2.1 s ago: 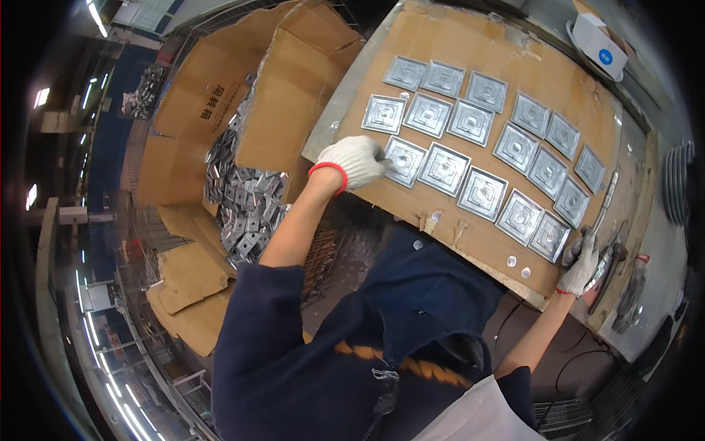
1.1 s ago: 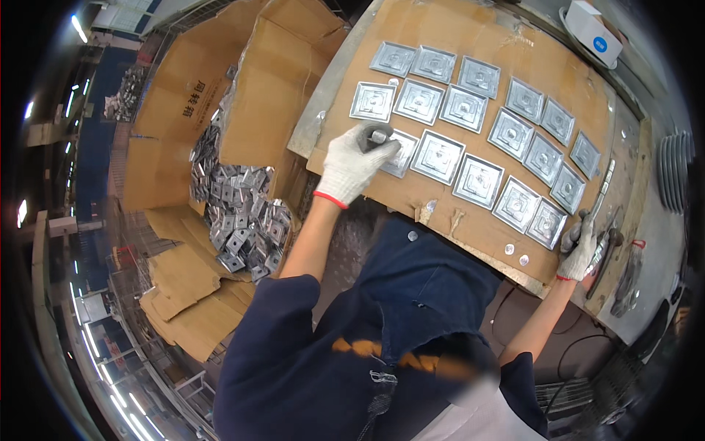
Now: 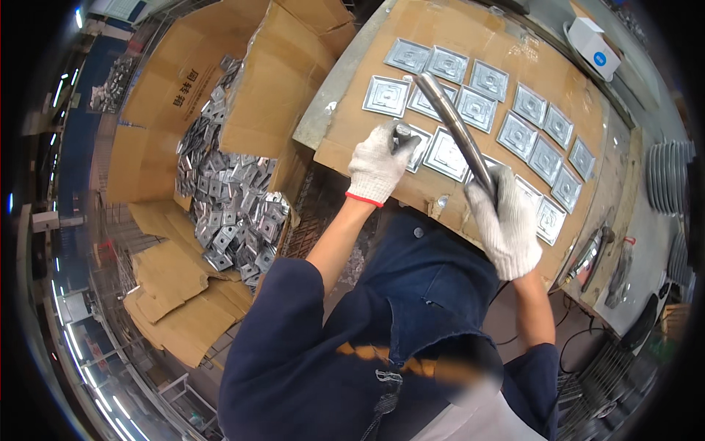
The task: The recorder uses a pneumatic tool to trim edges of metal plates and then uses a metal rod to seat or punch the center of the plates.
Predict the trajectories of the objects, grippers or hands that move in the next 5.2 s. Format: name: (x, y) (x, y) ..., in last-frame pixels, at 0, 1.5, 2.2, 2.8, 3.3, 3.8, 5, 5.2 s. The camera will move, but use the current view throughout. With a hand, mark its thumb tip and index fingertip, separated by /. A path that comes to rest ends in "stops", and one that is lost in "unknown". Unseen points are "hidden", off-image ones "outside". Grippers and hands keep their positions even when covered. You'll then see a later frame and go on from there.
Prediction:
short steel punch: (401, 133) (440, 138) (444, 144) (443, 144) (435, 137) (426, 142) (475, 166) (483, 168)
long steel rod: (457, 132) (494, 188) (493, 172) (480, 159) (470, 156) (453, 154) (512, 203) (510, 203)
square metal plate: (447, 154) (447, 154) (447, 154) (447, 154) (451, 153) (445, 168) (432, 144) (432, 144)
left hand: (415, 142)/(401, 133) (451, 148)/(444, 136) (454, 157)/(448, 142) (456, 157)/(442, 143) (446, 152)/(443, 135) (437, 152)/(436, 134) (489, 180)/(482, 161) (493, 187)/(489, 167)
right hand: (464, 190)/(477, 181) (488, 218)/(491, 216) (495, 207)/(502, 206) (492, 202)/(506, 193) (473, 192)/(480, 194) (459, 185)/(469, 186) (499, 231)/(497, 231) (498, 230)/(497, 229)

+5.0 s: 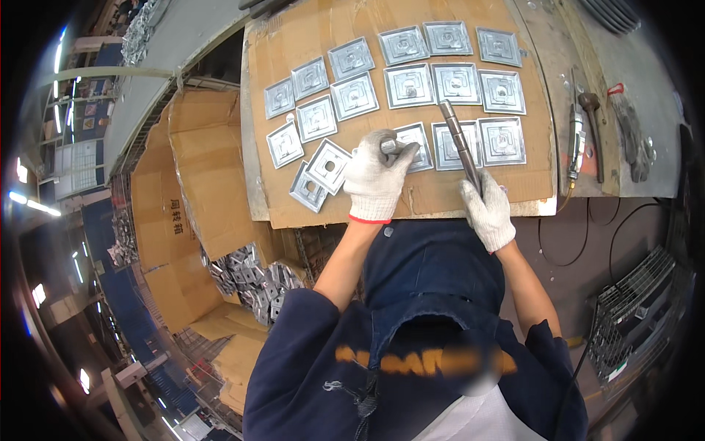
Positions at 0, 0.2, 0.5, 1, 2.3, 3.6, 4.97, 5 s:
short steel punch: (389, 147) (396, 143) (402, 141) (407, 140) (358, 139) (426, 127) (459, 139) (457, 135)
long steel rod: (460, 147) (459, 147) (456, 144) (412, 145) (416, 159) (518, 139) (484, 126) (487, 111)
square metal plate: (411, 148) (411, 148) (411, 148) (411, 148) (395, 156) (389, 192) stops
left hand: (411, 149)/(392, 136) (417, 153)/(404, 136) (418, 154)/(408, 136) (417, 154)/(410, 141) (373, 150)/(368, 132) (448, 141)/(438, 128) (472, 149)/(457, 130) (472, 147)/(456, 127)
right hand: (461, 185)/(466, 182) (460, 184)/(466, 180) (460, 181)/(467, 176) (442, 177)/(461, 165) (428, 193)/(444, 186) (509, 170)/(505, 172) (502, 165)/(521, 156) (509, 158)/(527, 152)

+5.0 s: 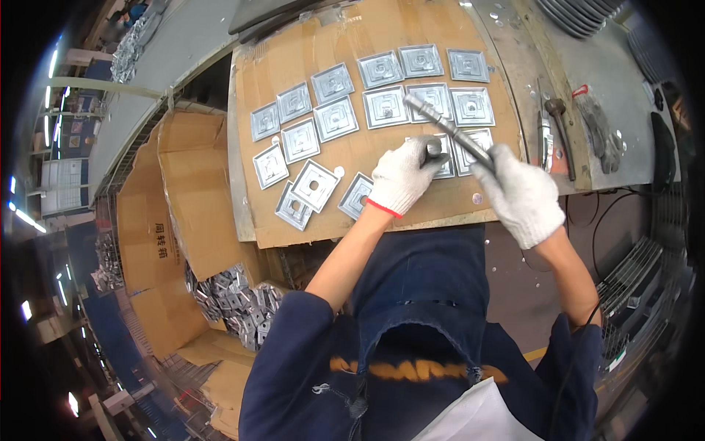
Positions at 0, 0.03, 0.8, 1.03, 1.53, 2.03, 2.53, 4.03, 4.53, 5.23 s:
short steel punch: (432, 149) (430, 145) (404, 149) (395, 159) (368, 142) (377, 128) (459, 127) (476, 145) (444, 137) (417, 138)
long steel rod: (454, 133) (456, 119) (427, 143) (429, 143) (448, 185) (482, 133) (518, 117) (488, 146) (500, 177) (465, 176)
square metal plate: (438, 158) (438, 158) (418, 164) (409, 153) (392, 155) stops
square metal plate: (474, 151) (474, 151) (474, 151) (474, 151) (474, 151) (474, 151) (474, 151) (474, 151) (464, 160) (437, 158)
left hand: (444, 157)/(430, 141) (444, 155)/(429, 138) (416, 159)/(410, 136) (408, 166)/(404, 145) (388, 152)/(378, 136) (396, 131)/(382, 118) (479, 144)/(467, 129) (483, 160)/(474, 147) (463, 158)/(457, 137) (435, 151)/(429, 132)
right hand: (473, 167)/(490, 158) (478, 159)/(495, 153) (442, 169)/(458, 168) (441, 174)/(456, 173) (449, 217)/(462, 217) (484, 165)/(490, 161) (510, 142)/(503, 149) (510, 182)/(524, 175) (503, 207)/(514, 206) (472, 204)/(483, 205)

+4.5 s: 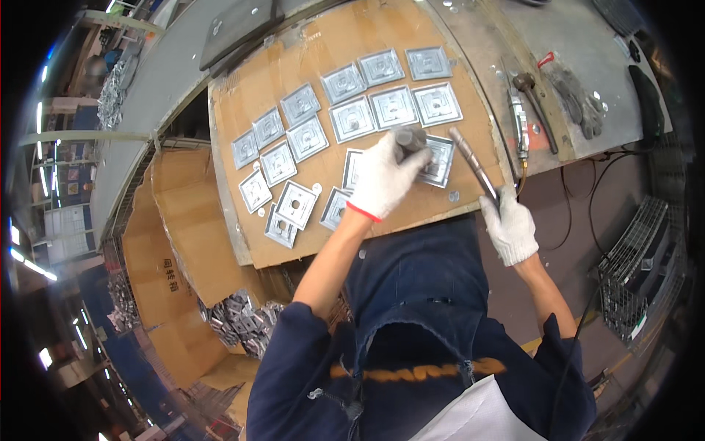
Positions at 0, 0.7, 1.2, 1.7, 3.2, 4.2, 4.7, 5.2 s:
short steel punch: (409, 141) (382, 148) (415, 84) (426, 87) (443, 89) (441, 116) (462, 130) (457, 128)
long steel rod: (476, 169) (441, 174) (499, 113) (488, 111) (479, 103) (488, 111) (481, 112) (482, 111)
square metal plate: (433, 160) (406, 163) (390, 153) stops
square metal plate: (436, 104) (436, 104) (436, 104) (436, 104) (451, 109) (457, 143) (462, 146) (463, 144)
left hand: (431, 158)/(423, 138) (401, 156)/(393, 139) (433, 97)/(421, 88) (442, 100)/(426, 87) (450, 104)/(441, 89) (454, 131)/(446, 118) (467, 143)/(462, 125) (469, 140)/(458, 123)
right hand: (483, 198)/(495, 195) (452, 201)/(465, 200) (489, 139)/(487, 145) (485, 137)/(482, 143) (484, 139)/(495, 139) stops

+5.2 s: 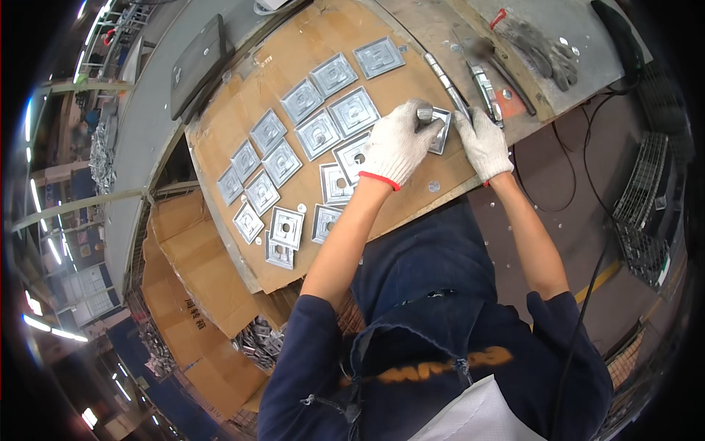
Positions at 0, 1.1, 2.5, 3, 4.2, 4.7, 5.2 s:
short steel punch: (424, 115) (426, 109) (431, 117) (321, 100) (352, 93) (351, 92) (338, 89)
long steel rod: (449, 89) (451, 90) (446, 109) (452, 93) (364, 47) (359, 52) (417, 90)
square metal plate: (434, 130) (437, 131) (436, 127) (423, 140) stops
left hand: (439, 124)/(425, 109) (435, 122)/(424, 111) (433, 125)/(432, 101) (337, 99)/(329, 100) (367, 98)/(352, 94) (366, 96)/(351, 94) (354, 97)/(343, 92)
right hand: (457, 114)/(466, 116) (461, 114)/(467, 115) (457, 126)/(474, 125) (461, 122)/(468, 121) (399, 82)/(410, 82) (387, 87)/(406, 80) (428, 129)/(439, 125)

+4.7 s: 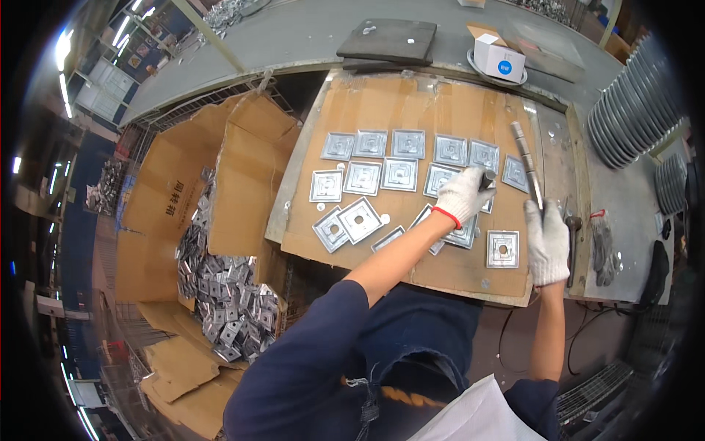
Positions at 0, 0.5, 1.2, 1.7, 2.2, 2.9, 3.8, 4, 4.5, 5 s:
short steel punch: (487, 179) (487, 171) (492, 176) (442, 162) (430, 176) (434, 177) (438, 168) (439, 169) (444, 170) (454, 155)
long steel rod: (529, 169) (530, 219) (526, 202) (537, 226) (534, 223) (532, 222) (530, 223) (530, 219) (460, 168) (487, 204)
square metal plate: (483, 198) (490, 197) (493, 214) stops
square metal plate: (442, 182) (442, 182) (442, 182) (442, 182) (442, 182) (442, 182) (442, 182) (442, 182) (442, 182) (466, 186)
left hand: (494, 191)/(484, 180) (493, 186)/(487, 175) (493, 193)/(495, 177) (452, 173)/(443, 164) (442, 164)/(432, 165) (444, 169)/(438, 171) (449, 176)/(439, 169) (450, 176)/(440, 169) (457, 178)/(442, 172) (465, 169)/(455, 161)
right hand: (527, 205)/(533, 208) (518, 247)/(521, 249) (521, 228)/(529, 233) (529, 242)/(536, 246) (527, 241)/(535, 247) (526, 242)/(533, 249) (524, 240)/(532, 248) (526, 236)/(530, 243) (467, 191)/(482, 194) (489, 225)/(501, 231)

